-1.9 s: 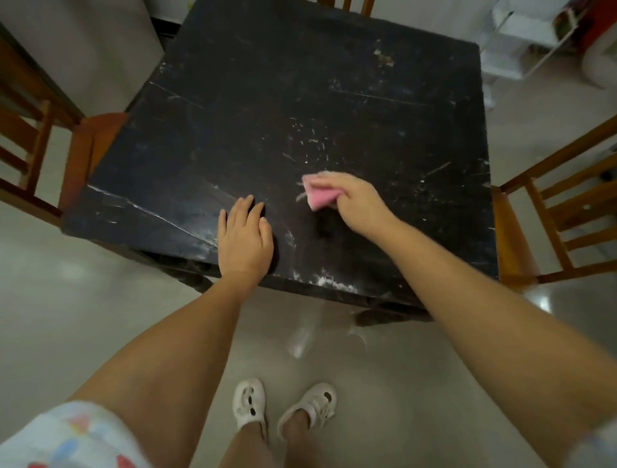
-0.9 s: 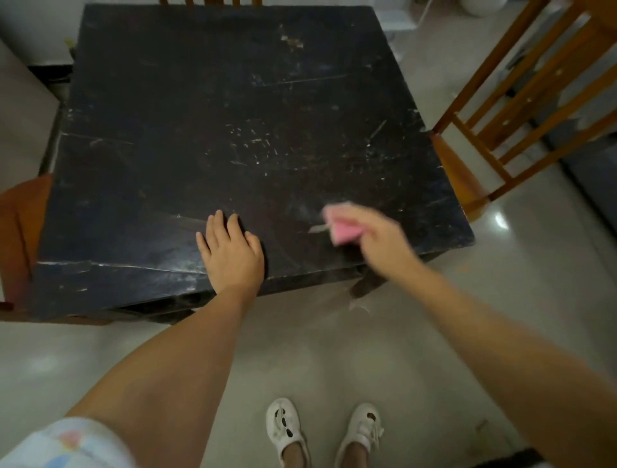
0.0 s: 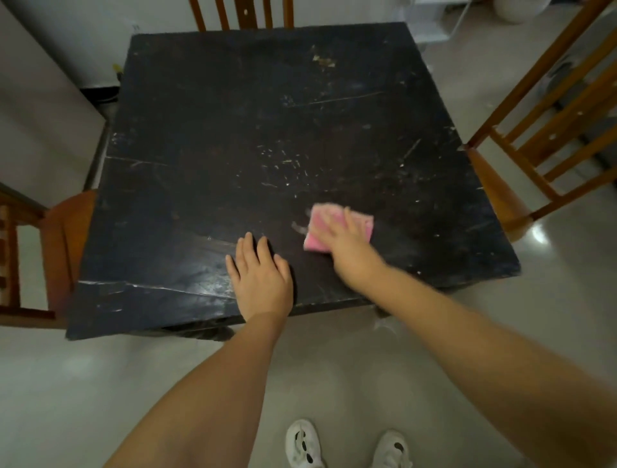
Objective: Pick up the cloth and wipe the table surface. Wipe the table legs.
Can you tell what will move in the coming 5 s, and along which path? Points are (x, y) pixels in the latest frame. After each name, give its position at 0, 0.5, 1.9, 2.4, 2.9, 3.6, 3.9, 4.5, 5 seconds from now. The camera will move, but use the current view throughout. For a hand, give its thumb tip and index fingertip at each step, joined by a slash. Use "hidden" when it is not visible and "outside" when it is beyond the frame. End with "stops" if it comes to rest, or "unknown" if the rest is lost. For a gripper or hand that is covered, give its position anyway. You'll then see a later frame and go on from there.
pink cloth: (336, 226) (496, 265) (404, 314) (407, 312) (418, 310) hidden hidden (387, 316) (404, 312)
left hand: (274, 257)/(262, 242) (275, 257)/(260, 239) (430, 296)/(428, 275) stops
right hand: (343, 247)/(311, 218) (510, 291)/(482, 246) (403, 311)/(402, 302) (403, 308)/(408, 299) (411, 311)/(421, 300) unknown

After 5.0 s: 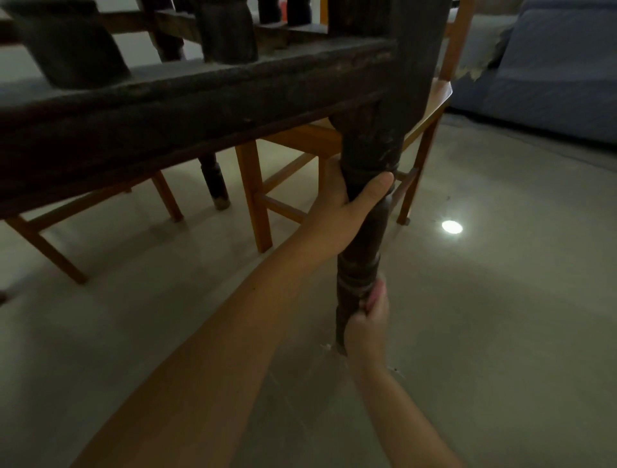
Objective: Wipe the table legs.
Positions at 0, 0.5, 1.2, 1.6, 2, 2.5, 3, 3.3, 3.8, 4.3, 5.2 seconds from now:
pink cloth: (373, 295) (374, 335) (354, 345) (373, 269) (393, 228) (396, 245) (516, 194) hidden hidden hidden hidden
left hand: (390, 171)/(363, 147) (388, 169)/(360, 145) (387, 169)/(358, 145) (389, 168)/(358, 144) (388, 172)/(362, 143) (393, 172)/(360, 146) (415, 186)/(347, 170) unknown
right hand: (350, 311)/(370, 269) (368, 336)/(349, 322) (360, 329)/(361, 312) (343, 295)/(375, 252) (377, 243)/(392, 203) (372, 249)/(368, 228) (552, 224)/(488, 166) unknown

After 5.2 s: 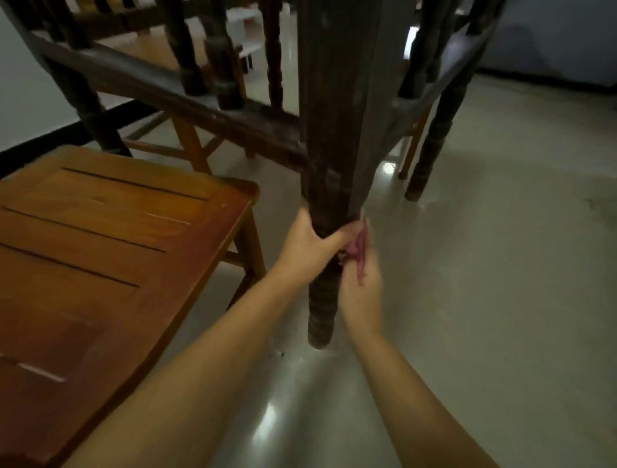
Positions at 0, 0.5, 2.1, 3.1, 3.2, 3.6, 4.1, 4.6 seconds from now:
pink cloth: (358, 249) (339, 325) (309, 302) (334, 316) (335, 321) (343, 300) (326, 296) (345, 302)
left hand: (361, 225)/(340, 198) (359, 220)/(340, 192) (354, 221)/(331, 186) (357, 223)/(338, 197) (358, 222)/(338, 196) (360, 223)/(335, 187) stops
right hand: (348, 250)/(363, 212) (336, 328)/(336, 312) (297, 349)/(303, 322) (331, 315)/(337, 297) (330, 323)/(334, 305) (342, 305)/(345, 283) (319, 304)/(345, 282) (343, 294)/(339, 280)

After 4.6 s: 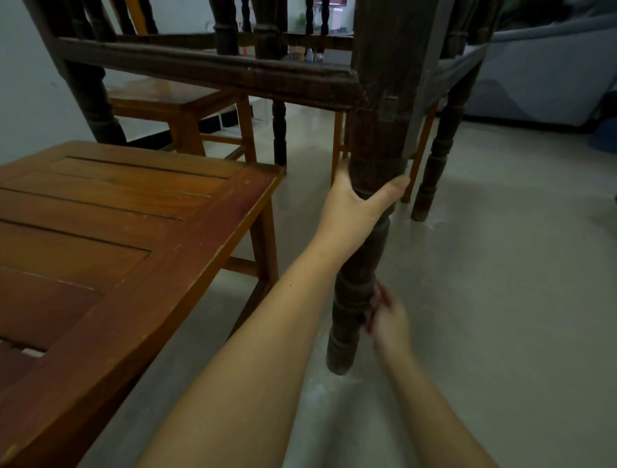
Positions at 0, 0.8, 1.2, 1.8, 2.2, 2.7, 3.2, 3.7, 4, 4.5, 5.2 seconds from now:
pink cloth: (376, 305) (372, 310) (367, 305) (476, 222) hidden hidden hidden hidden outside outside outside
left hand: (408, 176)/(372, 152) (404, 178)/(375, 151) (404, 178)/(376, 149) (404, 214)/(346, 192) unknown
right hand: (373, 295)/(367, 281) (361, 320)/(370, 289) (356, 302)/(375, 276) (518, 273)/(477, 188) unknown

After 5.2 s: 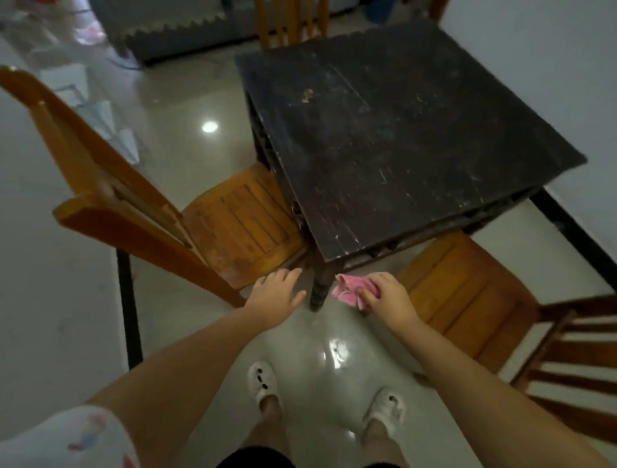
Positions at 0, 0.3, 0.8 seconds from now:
pink cloth: (353, 290) (345, 317) (342, 303)
left hand: (304, 287)/(300, 264) (301, 300)/(302, 275) (317, 289)/(316, 271)
right hand: (360, 289)/(362, 287) (350, 316)/(349, 320) (347, 304)/(347, 302)

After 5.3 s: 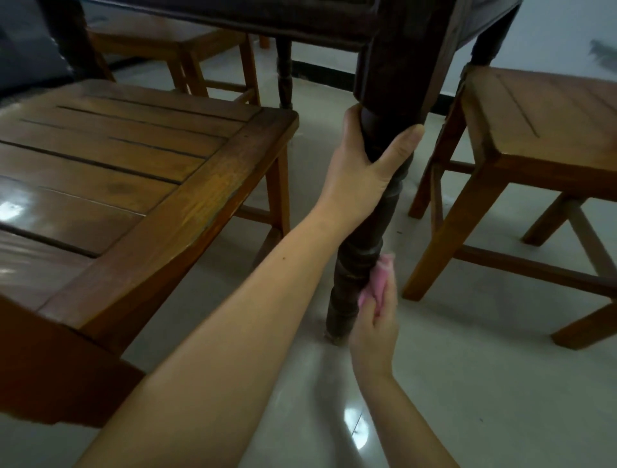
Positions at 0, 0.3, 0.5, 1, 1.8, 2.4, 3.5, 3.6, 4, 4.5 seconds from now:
pink cloth: (377, 282) (337, 250) (324, 287) (328, 299) (352, 339) (343, 310) (384, 259) (377, 278) (380, 253) (385, 251)
left hand: (413, 137)/(375, 104) (420, 129)/(383, 95) (418, 131)/(376, 95) (419, 130)/(376, 98) (416, 132)/(377, 96) (419, 134)/(382, 100) (421, 130)/(385, 96) (419, 130)/(384, 96) (421, 129)/(389, 98) (422, 128)/(389, 98)
right hand: (369, 290)/(390, 258) (340, 286)/(315, 258) (350, 320)/(337, 298) (361, 327)/(344, 308) (371, 366)/(340, 335) (339, 303)/(341, 297) (367, 273)/(392, 234) (368, 285)/(384, 250) (370, 267)/(395, 231) (380, 239)/(366, 225)

